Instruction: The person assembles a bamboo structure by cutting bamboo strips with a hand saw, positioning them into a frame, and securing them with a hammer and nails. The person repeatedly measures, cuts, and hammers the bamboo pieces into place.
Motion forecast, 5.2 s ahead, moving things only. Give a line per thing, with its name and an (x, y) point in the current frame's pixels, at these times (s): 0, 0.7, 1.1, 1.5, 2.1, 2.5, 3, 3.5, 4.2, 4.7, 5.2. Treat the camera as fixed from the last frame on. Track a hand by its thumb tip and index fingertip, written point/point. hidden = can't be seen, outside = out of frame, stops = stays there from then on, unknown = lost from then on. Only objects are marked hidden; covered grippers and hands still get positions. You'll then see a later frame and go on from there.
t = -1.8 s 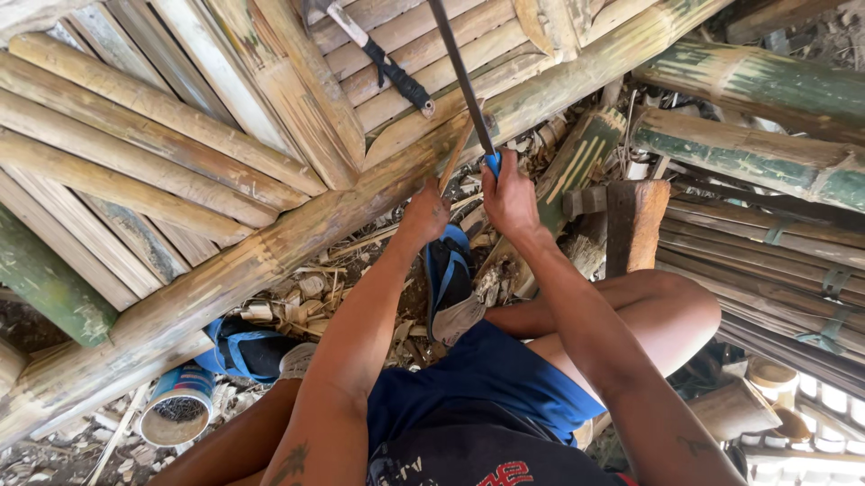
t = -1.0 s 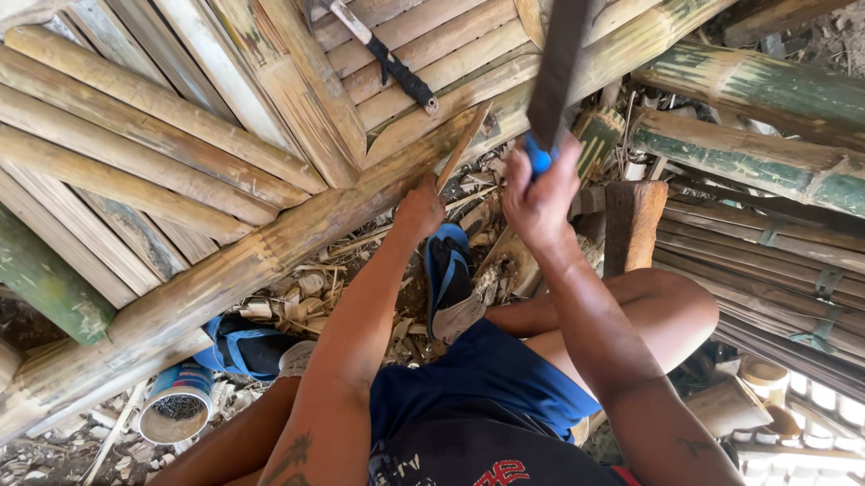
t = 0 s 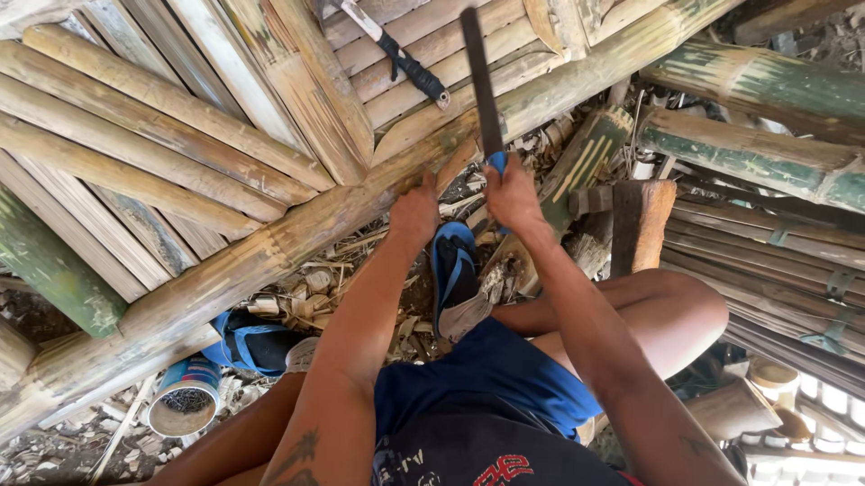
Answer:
machete with blue handle: (487, 105) (479, 63) (444, 35) stops
claw hammer with black grip: (388, 45) (388, 45) (388, 45) (388, 45) (388, 45) (388, 45) (370, 8) (347, 27) (158, 376) (196, 318) (205, 287)
reddish-brown bamboo strip: (449, 171) (359, 183) (63, 222) (84, 219) (89, 217) (91, 216) (87, 210) (79, 243) stops
left hand: (429, 200)/(428, 174) (379, 205)/(369, 171) (147, 243)/(174, 216) (145, 236)/(165, 211) (135, 234)/(152, 202) (136, 228)/(152, 207) (139, 229)/(157, 209) (167, 227)/(171, 205) (209, 407)/(216, 400) (199, 405)/(195, 398) (171, 433)/(176, 412)
right hand: (493, 170)/(507, 162) (482, 139)/(509, 109) (280, 224)/(271, 204) (215, 251)/(214, 237) (218, 246)/(220, 234) (217, 244)/(218, 238) (388, 77)/(392, 28) (368, 74)/(382, 47) (217, 370)/(212, 348) (247, 323)/(249, 305) (262, 298)/(263, 282)

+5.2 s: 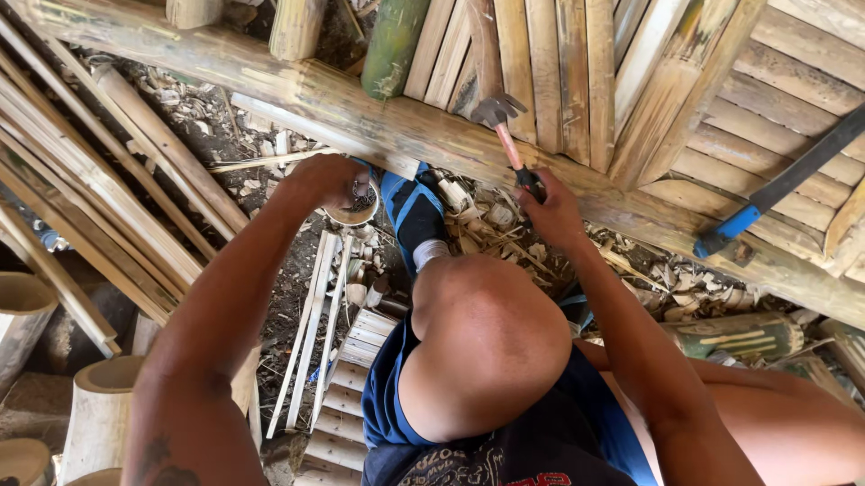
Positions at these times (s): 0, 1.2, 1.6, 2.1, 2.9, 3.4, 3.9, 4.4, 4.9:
claw hammer with black grip: (512, 151) (571, 126) (563, 119) (579, 105) (557, 130) (539, 139) (473, 165) (384, 225) (401, 211)
left hand: (348, 203)/(364, 194) (506, 127)/(514, 114) (509, 126)/(520, 97) (504, 127)/(514, 94) (488, 108)/(525, 81) (483, 117)/(514, 86) (382, 193)/(383, 192) (377, 222)/(377, 222) (382, 232)/(383, 222)
right hand: (519, 196)/(526, 187) (561, 183)/(574, 140) (555, 179)/(563, 136) (561, 170)/(571, 118) (552, 179)/(566, 134) (545, 195)/(548, 152) (490, 186)/(482, 140) (425, 212)/(402, 171) (435, 211)/(420, 171)

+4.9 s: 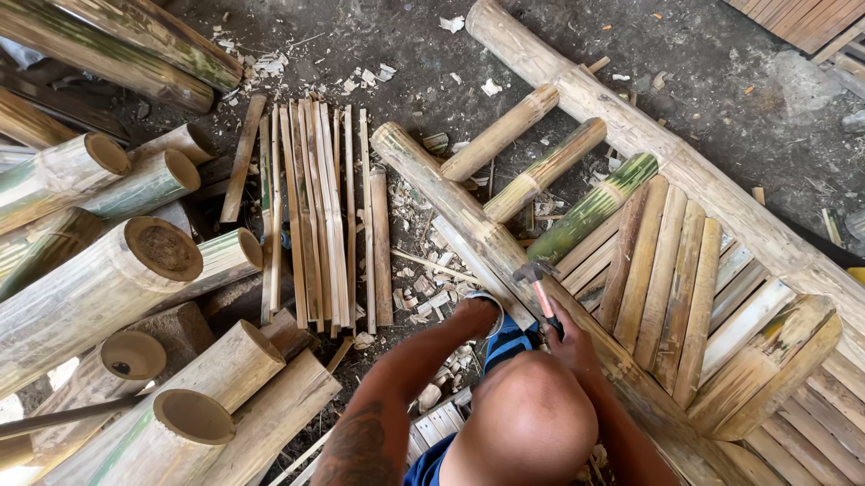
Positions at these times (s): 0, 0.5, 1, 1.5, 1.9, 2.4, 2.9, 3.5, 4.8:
claw hammer with black grip: (545, 300) (575, 298) (640, 249) (643, 255) (677, 209) (697, 210) (689, 204) (690, 202) (689, 262)
left hand: (483, 328)/(487, 321) (523, 296)/(527, 295) (639, 183)/(645, 178) (664, 165)/(666, 165) (662, 169)/(664, 169) (668, 198)/(663, 150) (667, 183)/(660, 134) (667, 194)/(656, 140) (457, 253)/(460, 251)
right hand: (547, 327)/(552, 294) (580, 320)/(593, 296) (640, 272)/(660, 239) (648, 260)/(673, 228) (675, 217)/(703, 187) (693, 208)/(726, 182) (676, 213)/(704, 195) (680, 217)/(710, 188) (514, 293)/(509, 273)

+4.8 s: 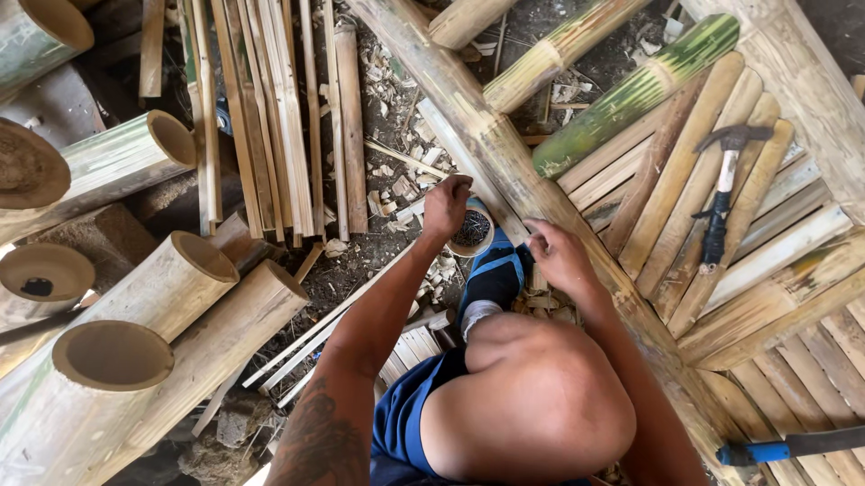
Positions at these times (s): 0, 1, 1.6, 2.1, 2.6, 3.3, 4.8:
machete with blue handle: (811, 443) (811, 443) (811, 443) (811, 443) (822, 466) (839, 485) (788, 437)
pale bamboo strip: (466, 165) (507, 134) (649, 222) (799, 269) (808, 384) (808, 398) (781, 382)
left hand: (465, 186)/(469, 181) (492, 119)/(522, 105) (652, 213)/(653, 194) (758, 270)/(791, 249) (803, 437)/(797, 438) (787, 440)/(781, 433) (771, 436)/(768, 429)
right hand: (531, 241)/(527, 217) (542, 258)/(548, 234) (627, 295)/(654, 275) (752, 371)/(790, 369) (765, 475)/outside outside outside

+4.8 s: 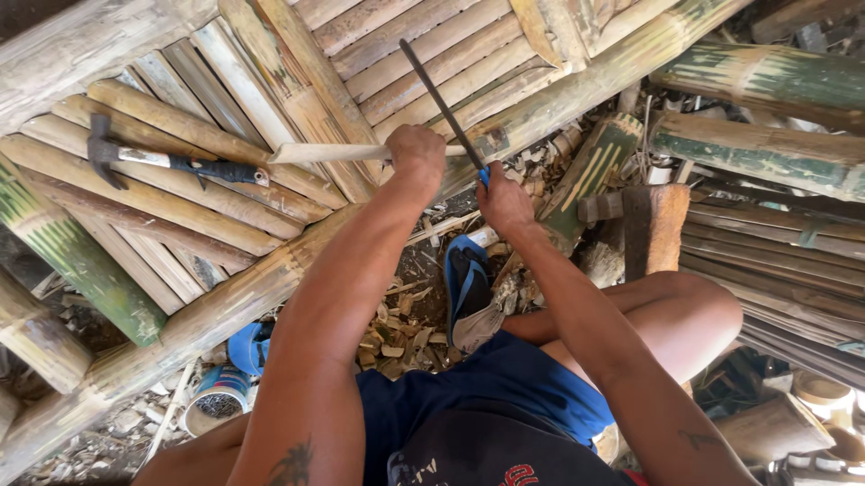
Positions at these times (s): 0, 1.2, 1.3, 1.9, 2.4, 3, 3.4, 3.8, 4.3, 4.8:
machete with blue handle: (449, 117) (465, 105) (464, 101) (468, 111) (468, 111) (468, 111) (468, 111) (465, 83) (482, 90) (298, 216)
pale bamboo strip: (368, 153) (401, 189) (396, 194) (291, 251) (212, 275) (163, 272) (151, 279) (165, 270) (176, 269) (165, 273)
left hand: (425, 164)/(423, 159) (415, 191)/(410, 175) (412, 190)/(403, 179) (258, 212)/(267, 200) (157, 257)/(166, 248) (151, 278)/(130, 258) (151, 294)/(165, 256) (158, 281)/(169, 251) (170, 271)/(187, 253) (165, 282)/(177, 258)
right hand: (481, 182)/(492, 171) (489, 161)/(504, 143) (478, 139)/(483, 144) (416, 166)/(419, 178) (371, 199)/(370, 199) (255, 320)/(234, 291) (252, 309)/(236, 297) (435, 152)/(447, 117) (477, 155)/(500, 122) (316, 258)/(308, 247)

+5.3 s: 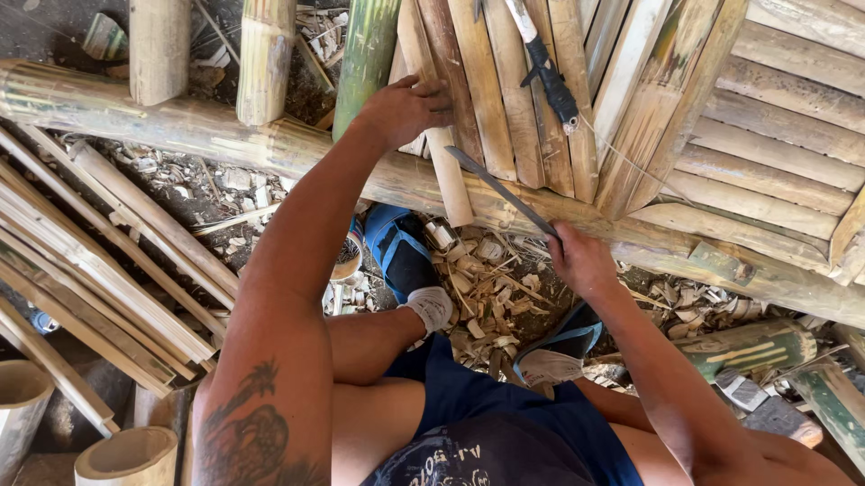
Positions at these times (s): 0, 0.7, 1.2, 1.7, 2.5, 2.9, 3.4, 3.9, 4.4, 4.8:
machete with blue handle: (520, 207) (528, 194) (530, 198) (530, 198) (507, 193) (494, 191) (611, 212) (769, 261) (779, 259) (699, 242)
pale bamboo strip: (432, 111) (435, 118) (433, 118) (431, 117) (430, 118) (431, 118) (442, 120) (665, 260) stops
left hand: (424, 122)/(450, 120) (430, 116)/(452, 114) (418, 141)/(457, 113) (419, 139)/(453, 113) (419, 136)/(452, 116) (418, 128)/(450, 116) (440, 127)/(469, 119) (635, 275)/(647, 252) (636, 280)/(634, 260) (636, 280)/(639, 257)
right hand: (548, 240)/(553, 229) (559, 224)/(564, 215) (560, 218)/(566, 212) (562, 215)/(571, 210) (540, 205)/(549, 204) (541, 199)/(534, 198) (646, 257)/(661, 251) (722, 309)/(749, 311) (751, 317)/(774, 318) (693, 292)/(706, 298)

